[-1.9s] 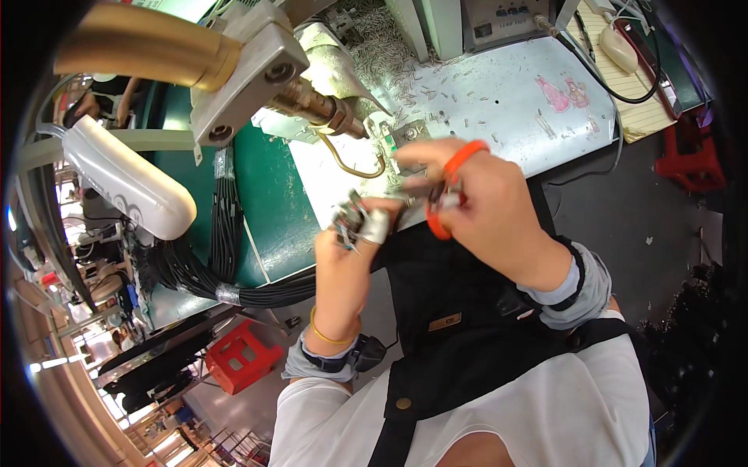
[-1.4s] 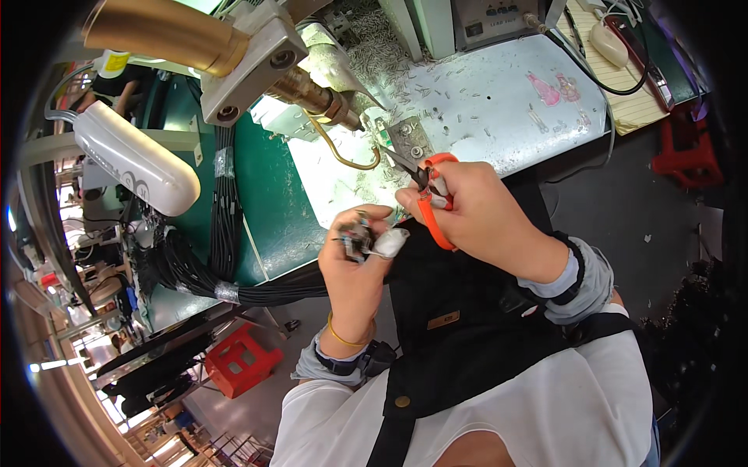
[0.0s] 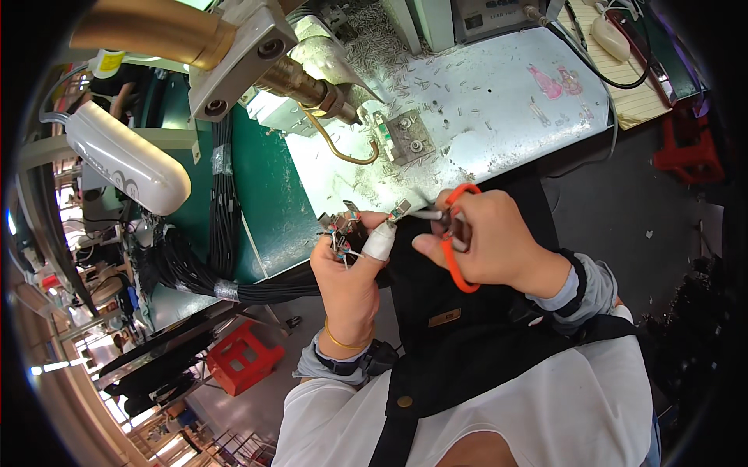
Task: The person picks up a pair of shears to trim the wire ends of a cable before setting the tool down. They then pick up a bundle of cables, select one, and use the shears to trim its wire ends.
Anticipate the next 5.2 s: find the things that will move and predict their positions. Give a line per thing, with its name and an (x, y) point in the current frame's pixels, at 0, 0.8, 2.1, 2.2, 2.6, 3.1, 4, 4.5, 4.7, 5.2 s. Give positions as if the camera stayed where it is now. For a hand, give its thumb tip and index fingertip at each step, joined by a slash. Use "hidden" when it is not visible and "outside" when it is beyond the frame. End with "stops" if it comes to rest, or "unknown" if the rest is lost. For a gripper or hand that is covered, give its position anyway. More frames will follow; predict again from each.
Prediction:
orange-handled shears: (449, 222) (425, 124) (423, 197) (435, 181) (422, 246) (434, 199) (440, 224) (412, 112) (410, 115) (415, 119)
bundle of black cables with metal connectors: (344, 233) (339, 154) (366, 234) (341, 230) (343, 223) (359, 250) (343, 199) (336, 156) stops
left hand: (387, 234)/(376, 219) (362, 148)/(365, 143) (392, 223)/(391, 212) (392, 225)/(388, 216) (380, 225)/(376, 218) (389, 227)/(381, 218) (382, 205)/(382, 193) (360, 150)/(363, 148) stops
right hand: (426, 242)/(446, 221) (401, 138)/(411, 146) (408, 187)/(422, 190) (408, 197)/(424, 201) (406, 225)/(409, 210) (407, 206)/(410, 203) (420, 238)/(441, 237) (390, 132)/(398, 141) stops

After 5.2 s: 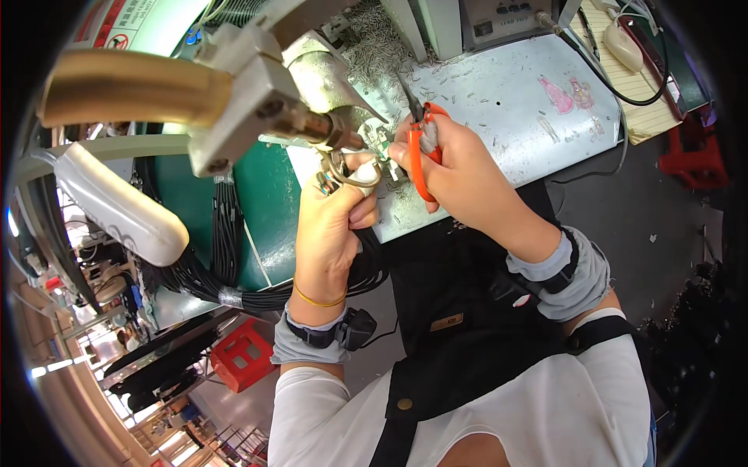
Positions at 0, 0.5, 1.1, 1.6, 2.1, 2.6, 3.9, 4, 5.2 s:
orange-handled shears: (421, 133) (425, 229) (427, 264) (442, 222) (432, 249) (430, 136) (426, 237) (431, 220) (421, 261)
bundle of black cables with metal connectors: (334, 173) (377, 256) (358, 243) (361, 252) (346, 249) (339, 169) (371, 257) (370, 252) (354, 235)
left hand: (367, 170)/(371, 161) (407, 249)/(412, 237) (393, 249)/(384, 234) (398, 240)/(383, 224) (389, 242)/(381, 226) (364, 163)/(368, 157) (395, 245)/(399, 232) (400, 249)/(405, 238) (385, 236)/(381, 230)
right hand: (395, 151)/(403, 156) (409, 232)/(410, 219) (410, 242)/(414, 235) (417, 231)/(417, 224) (418, 260)/(453, 252) (405, 155)/(416, 163) (427, 224)/(409, 210) (428, 231)/(411, 217) (398, 232)/(408, 222)

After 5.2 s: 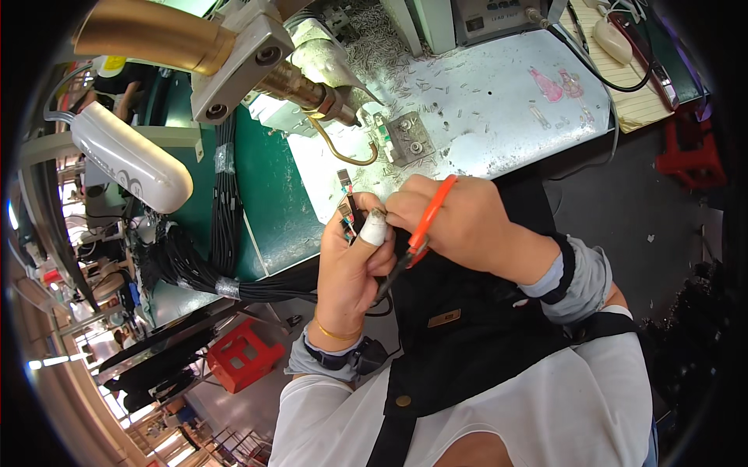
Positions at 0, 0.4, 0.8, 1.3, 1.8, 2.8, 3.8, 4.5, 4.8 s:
orange-handled shears: (417, 243) (432, 247) (438, 206) (424, 230) (420, 120) (419, 129) (434, 242) (453, 213) (431, 230)
bundle of black cables with metal connectors: (351, 218) (349, 226) (353, 230) (341, 229) (340, 155) (349, 189) (354, 224) stops
left hand: (382, 219)/(378, 213) (387, 228)/(380, 218) (386, 223)/(377, 213) (380, 218)/(370, 208) (364, 153)/(366, 142) (356, 164)/(366, 161) (388, 228)/(381, 219) (393, 228)/(384, 213) (392, 218)/(383, 206)
right hand: (394, 214)/(404, 204) (411, 214)/(405, 206) (409, 214)/(410, 206) (411, 238)/(446, 236) (395, 138)/(408, 148) (395, 151)/(407, 153) (411, 224)/(411, 208) (419, 225)/(425, 211) (418, 237)/(444, 229)

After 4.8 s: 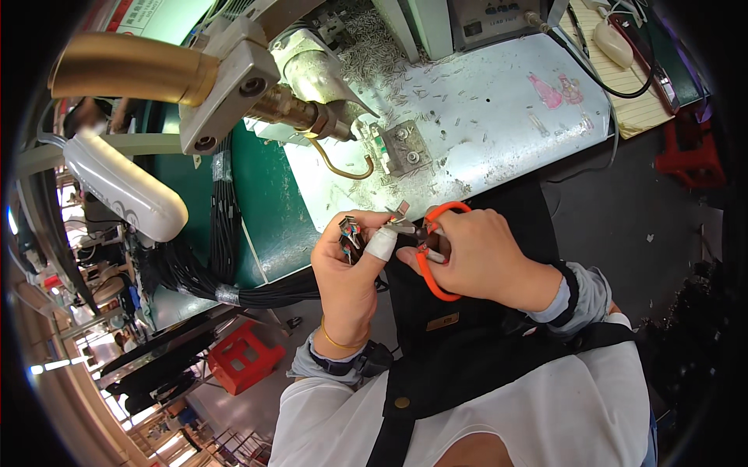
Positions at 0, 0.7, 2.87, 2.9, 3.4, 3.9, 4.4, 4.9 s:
orange-handled shears: (428, 239) (409, 128) (437, 259) (437, 262) (439, 259) (441, 236) (440, 222) (410, 126)
bundle of black cables with metal connectors: (351, 238) (338, 171) (363, 234) (362, 235) (367, 260) (351, 241) (340, 202) (336, 173)
left hand: (389, 229)/(380, 217) (355, 159)/(360, 155) (393, 242)/(386, 229) (394, 242)/(387, 229) (392, 235)/(384, 224) (388, 237)/(378, 224) (370, 191)/(365, 180) (359, 163)/(358, 153)
right hand: (416, 246)/(441, 237) (388, 147)/(398, 154) (424, 240)/(403, 221) (426, 240)/(403, 223) (424, 235)/(408, 226) (420, 245)/(437, 231) (408, 232)/(432, 238) (389, 143)/(394, 152)

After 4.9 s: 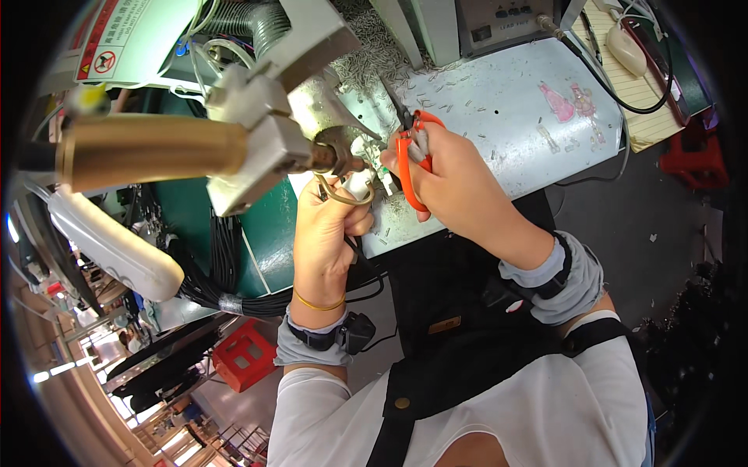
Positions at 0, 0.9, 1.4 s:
orange-handled shears: (411, 140) (463, 171) (436, 218)
bundle of black cables with metal connectors: (334, 189) (332, 229) (349, 281)
left hand: (358, 179)/(358, 168) (363, 225)/(368, 210) (382, 256)/(373, 247)
right hand: (389, 159)/(395, 167) (420, 186)/(428, 184) (410, 269)/(411, 263)

